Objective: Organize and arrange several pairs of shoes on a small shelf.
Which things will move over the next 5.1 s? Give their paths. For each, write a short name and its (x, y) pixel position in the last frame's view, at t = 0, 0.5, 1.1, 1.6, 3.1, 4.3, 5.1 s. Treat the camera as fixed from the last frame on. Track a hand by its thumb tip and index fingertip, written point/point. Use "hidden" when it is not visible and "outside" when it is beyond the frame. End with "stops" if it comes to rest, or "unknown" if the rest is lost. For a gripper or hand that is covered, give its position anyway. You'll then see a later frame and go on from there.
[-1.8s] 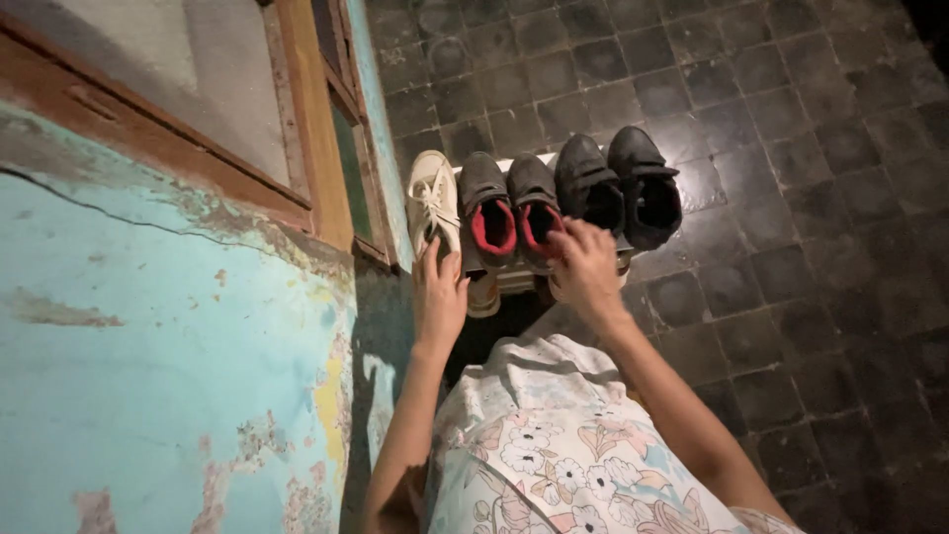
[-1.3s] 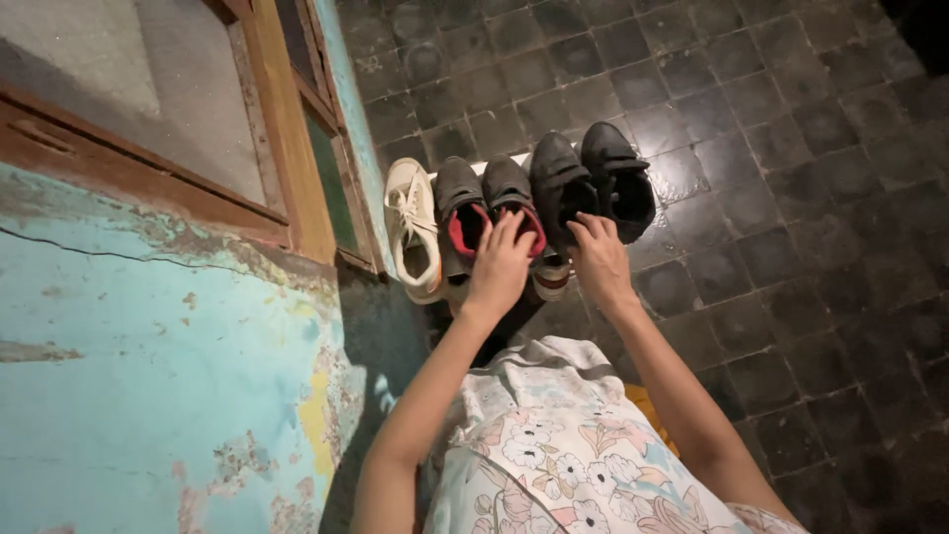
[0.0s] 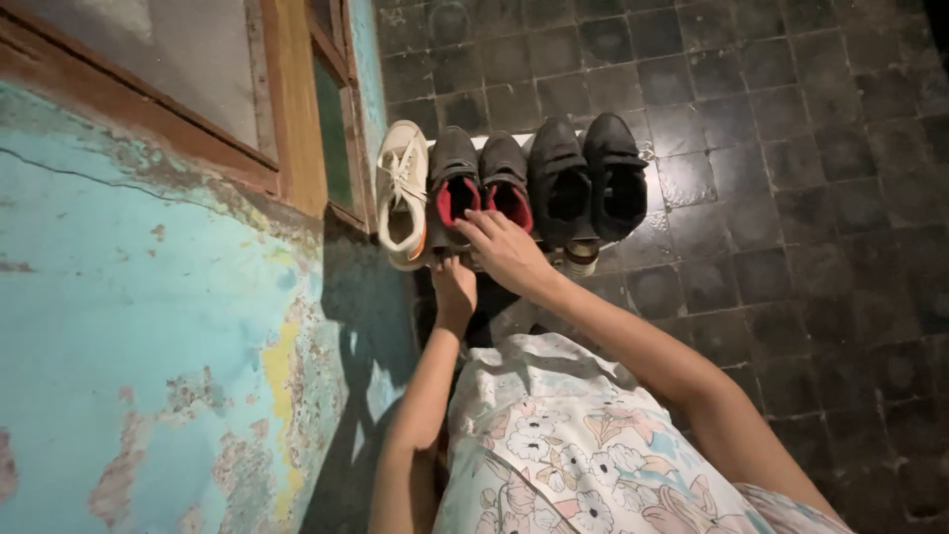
cream lace-up sneaker: (402, 193) (402, 193) (402, 193) (402, 193) (402, 193) (390, 179) (381, 180)
cream lace-up sneaker with orange heel patch: hidden hidden (481, 304) (470, 328) (440, 171) (449, 176) (449, 176)
gray shoe with red lining: (455, 182) (455, 182) (470, 182) (462, 189) (540, 199) (512, 201) (499, 205)
left hand: (469, 267)/(460, 251) (472, 245)/(481, 235) (465, 312)/(472, 302) (473, 371)/(468, 343) (443, 240)/(443, 219) (422, 239)/(424, 220) (401, 242)/(416, 219)
right hand: (475, 257)/(459, 219) (470, 240)/(462, 222) (476, 237)/(475, 224) (467, 233)/(467, 213) (550, 266)/(559, 244) (521, 267)/(531, 244) (504, 272)/(515, 252)

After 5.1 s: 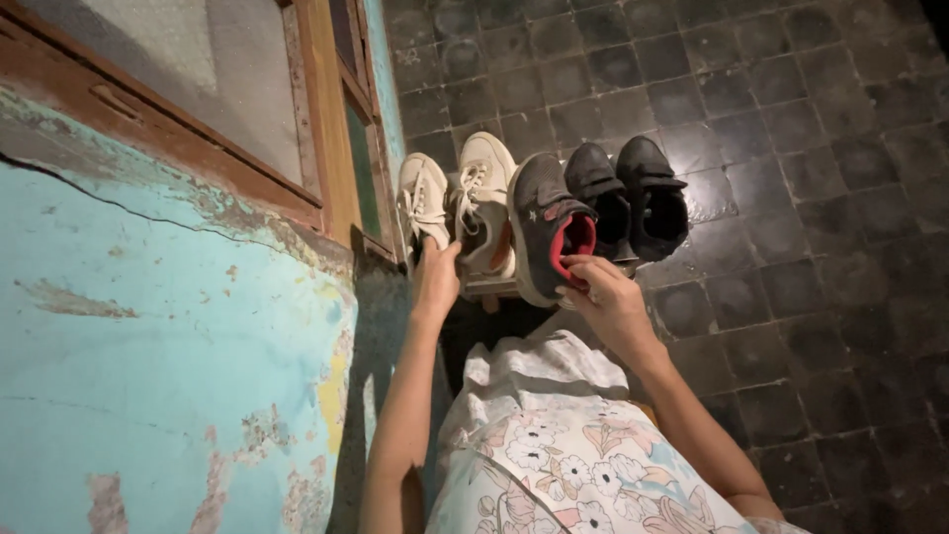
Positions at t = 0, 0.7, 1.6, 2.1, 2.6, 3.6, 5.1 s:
gray shoe with red lining: (550, 227) (580, 230) (631, 238) (644, 239) (646, 232) (616, 272) (581, 321)
gray shoe with red lining: (554, 215) (554, 215) (547, 211) (549, 213) (559, 214) (521, 320) (514, 284)
left hand: (445, 267)/(458, 244) (460, 273)/(466, 242) (555, 254)/(547, 225) (539, 244)/(527, 220) (543, 268)/(543, 259) (510, 361)/(504, 340) (515, 308)/(505, 293)
right hand: (562, 292)/(573, 272) (586, 297)/(594, 278) (638, 305)/(648, 285) (653, 302)/(663, 278) (657, 296)/(667, 275) (654, 338)/(656, 314) (615, 375)/(612, 356)

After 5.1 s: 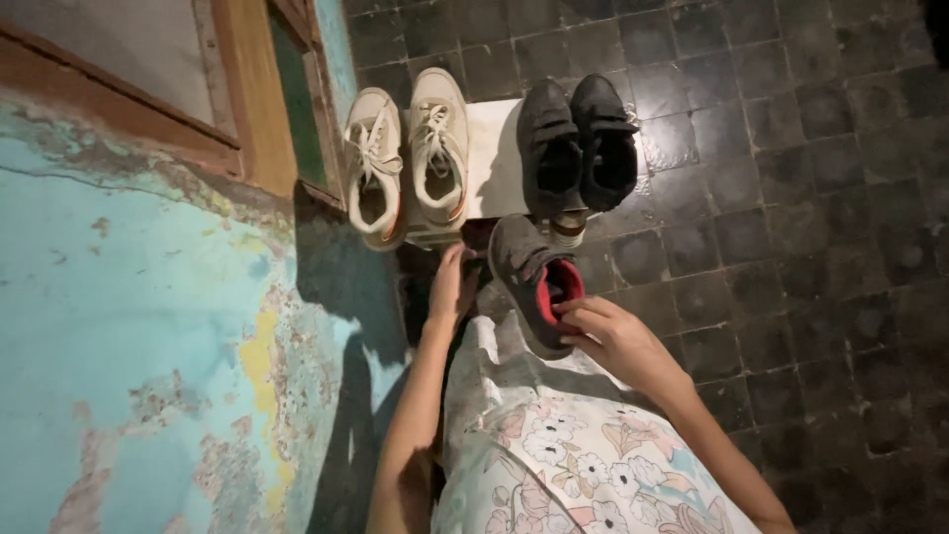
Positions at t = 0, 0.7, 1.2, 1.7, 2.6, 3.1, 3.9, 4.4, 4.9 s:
cream lace-up sneaker: (374, 165) (374, 165) (374, 165) (374, 165) (391, 166) stops
cream lace-up sneaker with orange heel patch: (437, 148) (437, 148) (437, 148) (437, 148) (456, 155) stops
gray shoe with red lining: (535, 283) (448, 277) (440, 254) (427, 255) (432, 256) (432, 256) hidden hidden hidden
left hand: (476, 270)/(466, 254) (397, 248)/(385, 213) (389, 249)/(387, 224) (385, 253)/(385, 228) (406, 237)/(402, 225) (416, 229)/(409, 215) (452, 235)/(455, 206) (453, 232)/(455, 206) (462, 226)/(456, 194)
right hand: (567, 339)/(565, 320) (468, 311)/(461, 299) (442, 254)/(438, 252) (414, 259)/(412, 235) (459, 225)/(452, 200) (462, 234)/(449, 209) (564, 218)/(566, 196) (559, 217)/(562, 191) (535, 223)/(538, 204)

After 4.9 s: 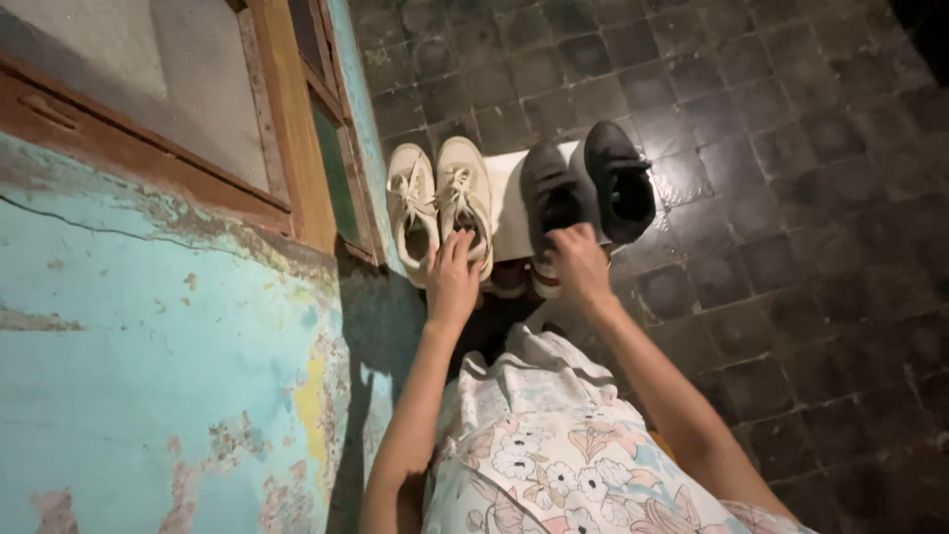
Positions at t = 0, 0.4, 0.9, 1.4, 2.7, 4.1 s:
black velcro shoe: (558, 200) (521, 196) (535, 194) (543, 195) (577, 188) (577, 188)
black velcro shoe: (620, 181) (620, 181) (637, 176) (641, 178) (632, 177) (632, 177)
left hand: (481, 263)/(472, 234) (504, 262)/(498, 227) (552, 261)/(552, 229) (562, 251)/(554, 236) (581, 257)/(572, 230) (482, 263)/(483, 245)
right hand: (549, 254)/(551, 236) (520, 257)/(519, 241) (628, 245)/(641, 200) (635, 241)/(647, 217) (644, 249)/(653, 210) (536, 321)/(532, 310)

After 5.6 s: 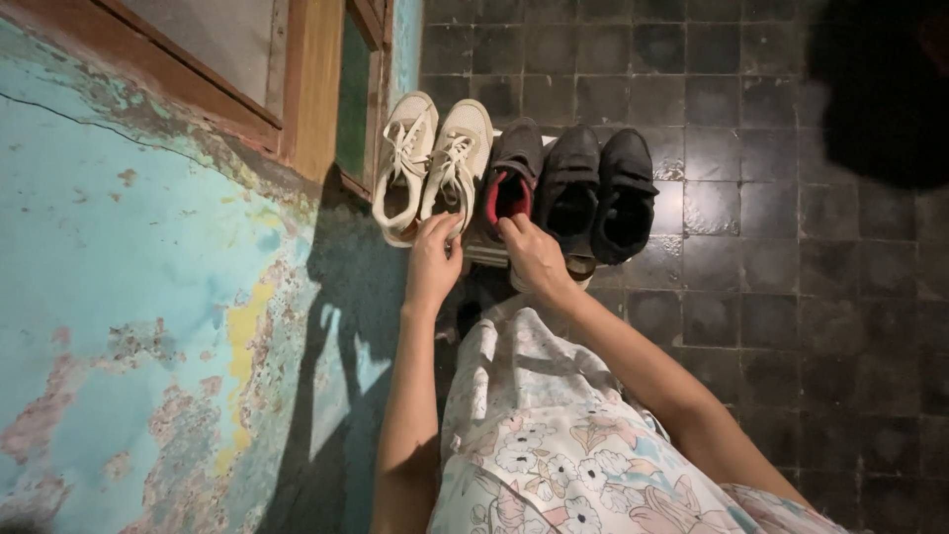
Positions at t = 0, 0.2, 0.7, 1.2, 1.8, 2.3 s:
left hand: (455, 237)/(458, 215) (455, 236)/(457, 215) (454, 236)/(455, 212) (416, 230)/(419, 211) (417, 229)/(426, 202) (411, 223)/(422, 201)
right hand: (505, 239)/(501, 227) (509, 245)/(499, 226) (502, 249)/(498, 223) (509, 304)/(508, 285) (467, 286)/(468, 266) (437, 248)/(437, 223)

